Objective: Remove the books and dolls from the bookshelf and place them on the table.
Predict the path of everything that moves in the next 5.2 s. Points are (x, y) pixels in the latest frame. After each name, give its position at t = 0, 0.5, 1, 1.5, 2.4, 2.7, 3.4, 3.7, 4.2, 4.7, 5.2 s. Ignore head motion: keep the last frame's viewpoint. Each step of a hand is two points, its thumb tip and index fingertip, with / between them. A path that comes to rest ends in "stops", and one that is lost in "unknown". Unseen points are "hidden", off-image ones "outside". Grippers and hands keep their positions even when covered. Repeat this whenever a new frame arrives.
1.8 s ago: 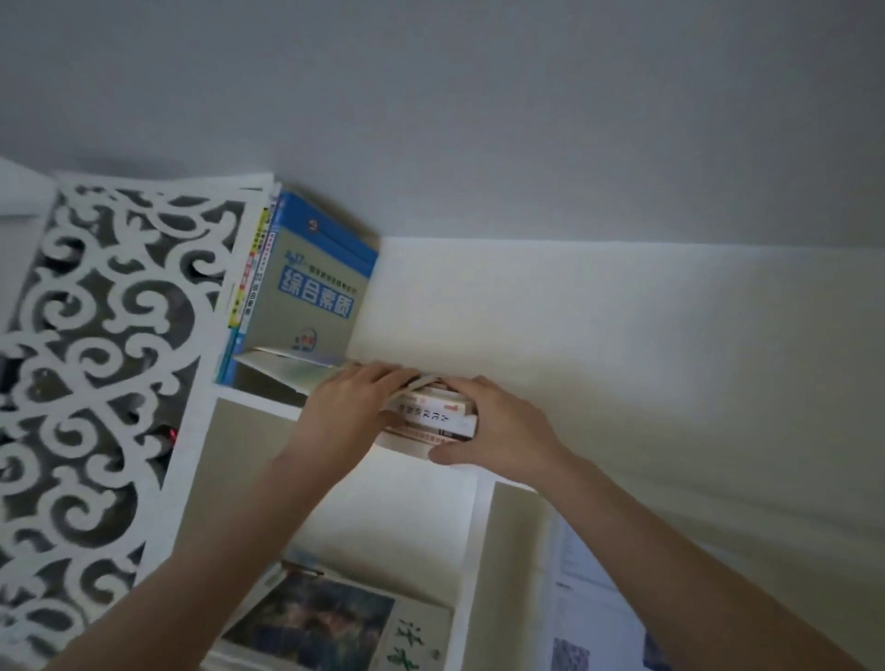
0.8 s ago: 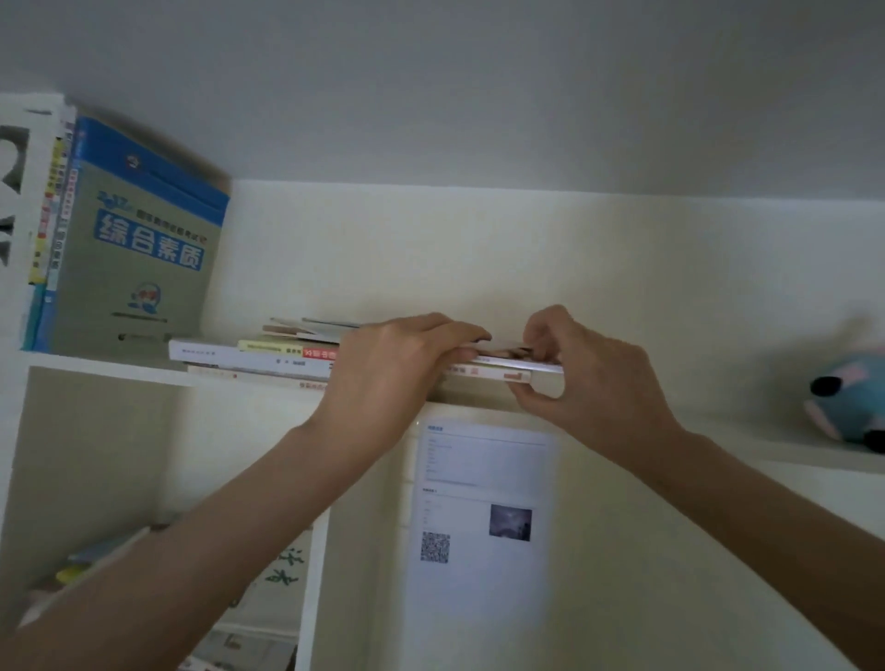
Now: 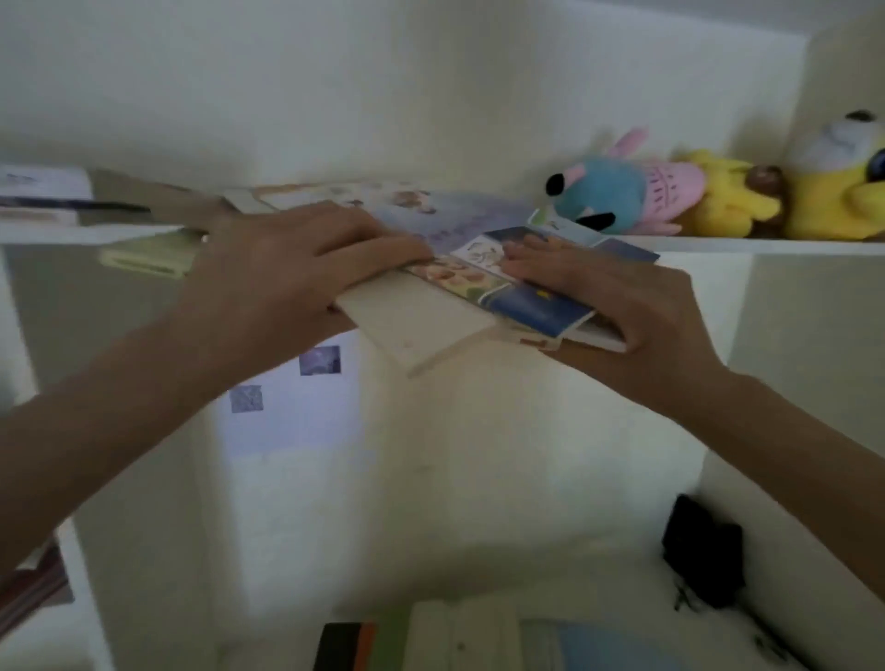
stack of thin books with lilac and blue picture cover: (429, 256) (616, 514) (618, 663) (624, 654) hidden hidden hidden (614, 644) stops
stack of thick books with cream cover: (69, 201) (69, 201) (69, 201) (69, 201) (69, 201) (32, 203) (353, 88) (580, 303) outside outside outside
left hand: (395, 255)/(415, 231) (592, 535)/(620, 527) outside outside/(610, 670) outside outside outside (538, 215)/(531, 265) (808, 638)/(796, 665) outside outside/(824, 668)
right hand: (520, 310)/(513, 253) (697, 592)/(690, 557) outside outside outside (31, 214)/outside (376, 167)/(544, 29) (737, 255)/outside outside outside outside/(809, 657)

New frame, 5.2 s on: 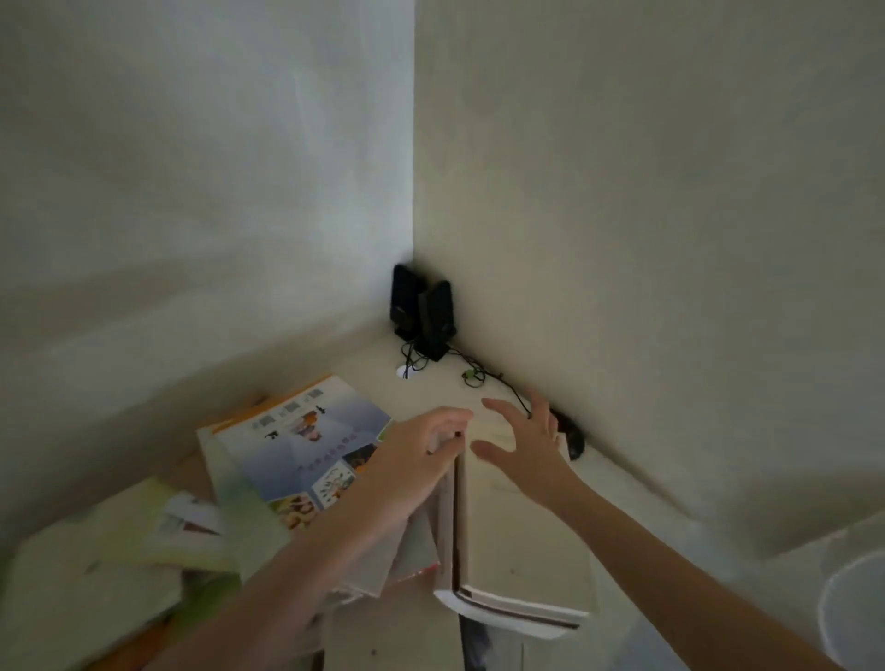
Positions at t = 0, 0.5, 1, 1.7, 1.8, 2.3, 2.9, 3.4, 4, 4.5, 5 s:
stack of green and blue exam books: hidden hidden hidden hidden hidden hidden hidden hidden (306, 511) (325, 494) (312, 478)

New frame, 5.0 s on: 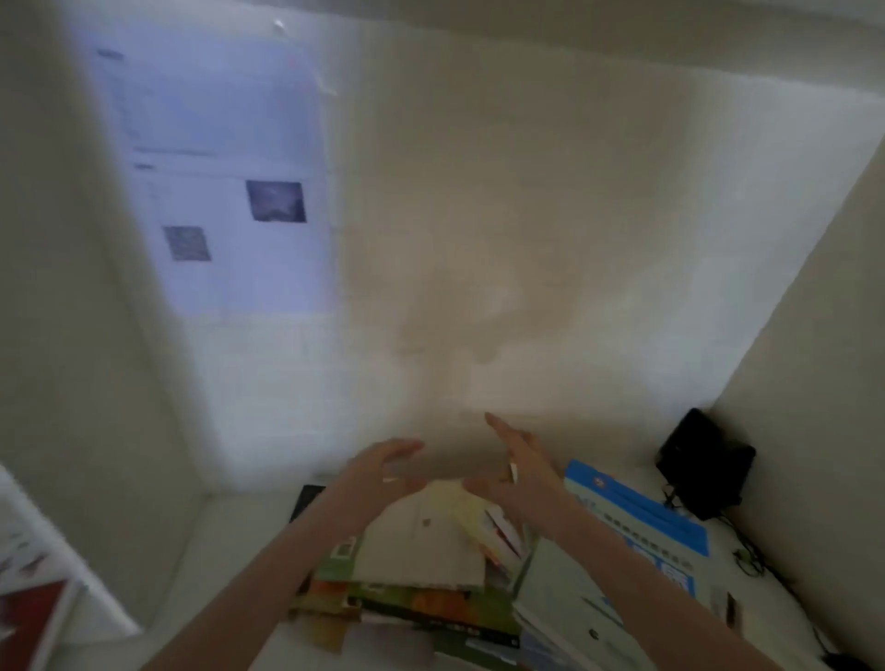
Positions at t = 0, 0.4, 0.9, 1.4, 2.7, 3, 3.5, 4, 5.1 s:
bunch of magazines with bird picture on back: outside outside outside outside outside outside (299, 404) (476, 529) hidden
left hand: (428, 473)/(427, 439) outside outside outside outside unknown
right hand: (458, 480)/(479, 412) outside outside outside outside outside (344, 451)/(396, 355) (501, 541)/(517, 505) outside

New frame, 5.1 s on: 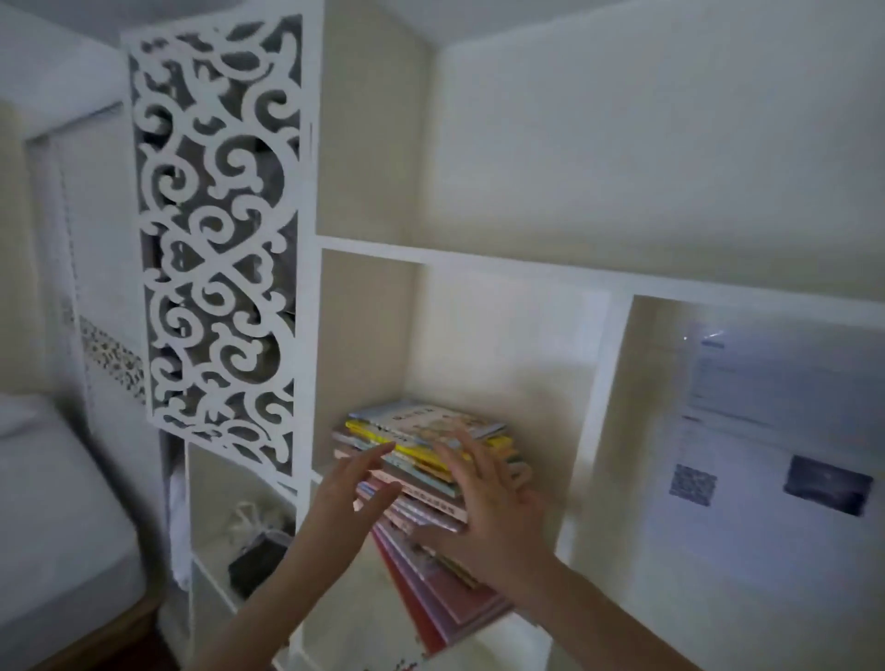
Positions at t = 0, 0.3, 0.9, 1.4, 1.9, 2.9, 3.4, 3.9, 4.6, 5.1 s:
stack of children's books with blue and white cartoon cover: (422, 436) (419, 428) (434, 435) (413, 516) outside outside outside hidden hidden hidden
stack of books with woman's portrait cover: (422, 498) (422, 498) (422, 498) (422, 498) (422, 498) (422, 498) (422, 498) (422, 498) (428, 450) (413, 457)
left hand: (405, 485)/(401, 445) (389, 456)/(382, 422) (435, 444)/(400, 408) (374, 562)/(384, 490) outside/(489, 618) outside outside (476, 613)/(505, 622) (411, 511)/(420, 458) (400, 500)/(423, 458)
right hand: (397, 525)/(421, 430) (413, 492)/(419, 423) (403, 504)/(418, 430) (438, 523)/(444, 459) outside/(578, 633) outside outside (481, 654)/outside (430, 520)/(436, 474) (411, 506)/(399, 455)

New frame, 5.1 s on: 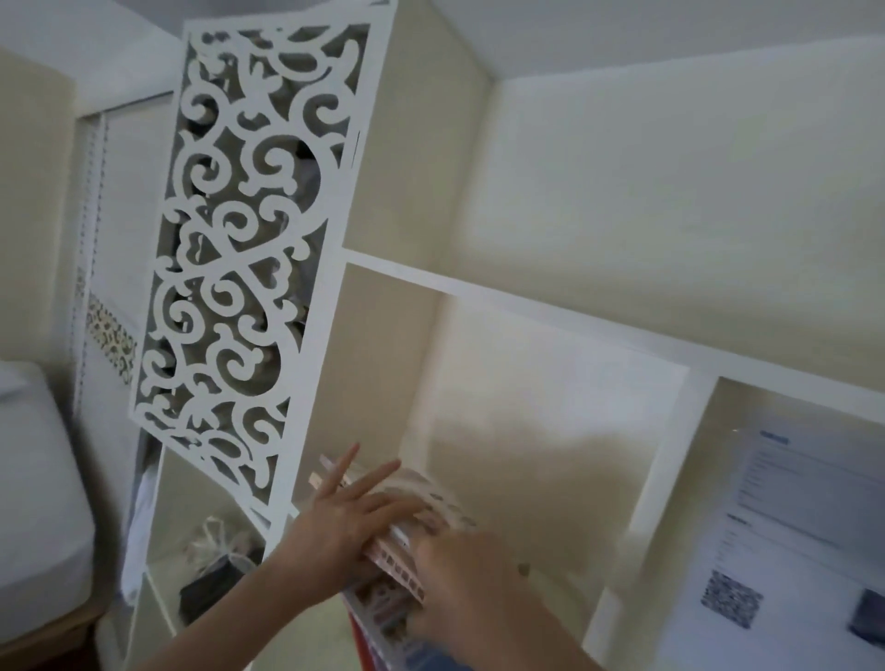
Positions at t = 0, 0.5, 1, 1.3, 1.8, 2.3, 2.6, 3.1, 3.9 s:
stack of books with woman's portrait cover: (408, 512) (373, 567) outside outside hidden outside outside outside outside
stack of blue, pink and red books: (387, 629) (387, 629) (387, 629) (387, 629) (387, 629) (387, 629) (387, 629) (387, 629) (424, 646)
left hand: (387, 566)/(420, 517) (281, 546)/(312, 525) (275, 652)/(332, 620) outside unknown
right hand: (401, 583)/(395, 513) (412, 546)/(435, 479) outside/(442, 584) outside unknown

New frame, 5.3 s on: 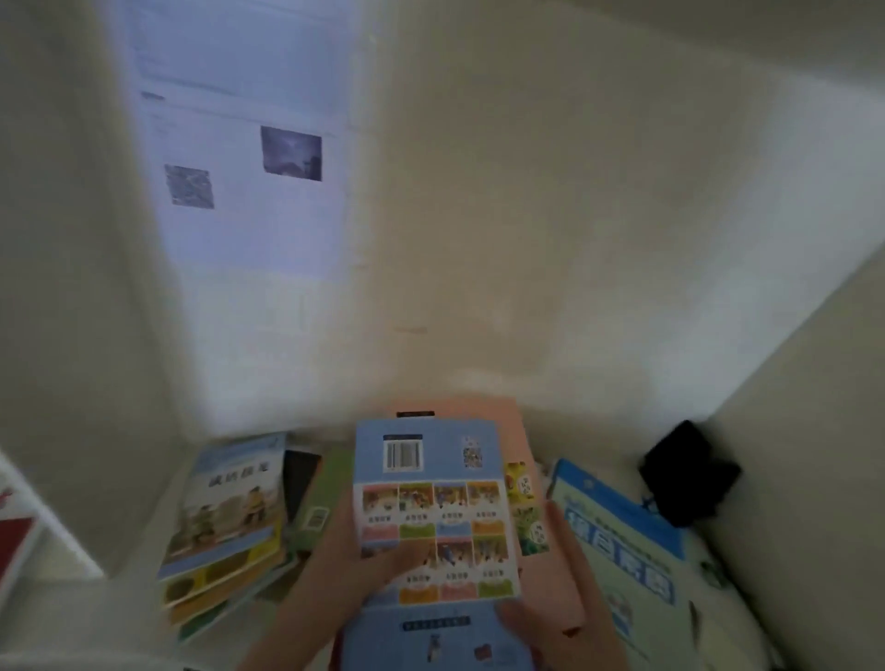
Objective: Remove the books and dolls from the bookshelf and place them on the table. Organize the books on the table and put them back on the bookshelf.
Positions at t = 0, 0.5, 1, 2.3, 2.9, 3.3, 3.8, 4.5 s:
stack of blue, pink and red books: hidden (557, 549) (545, 502) stops
bunch of magazines with white horse cover: (14, 533) (14, 533) (14, 533) outside outside outside (525, 651) (595, 586)

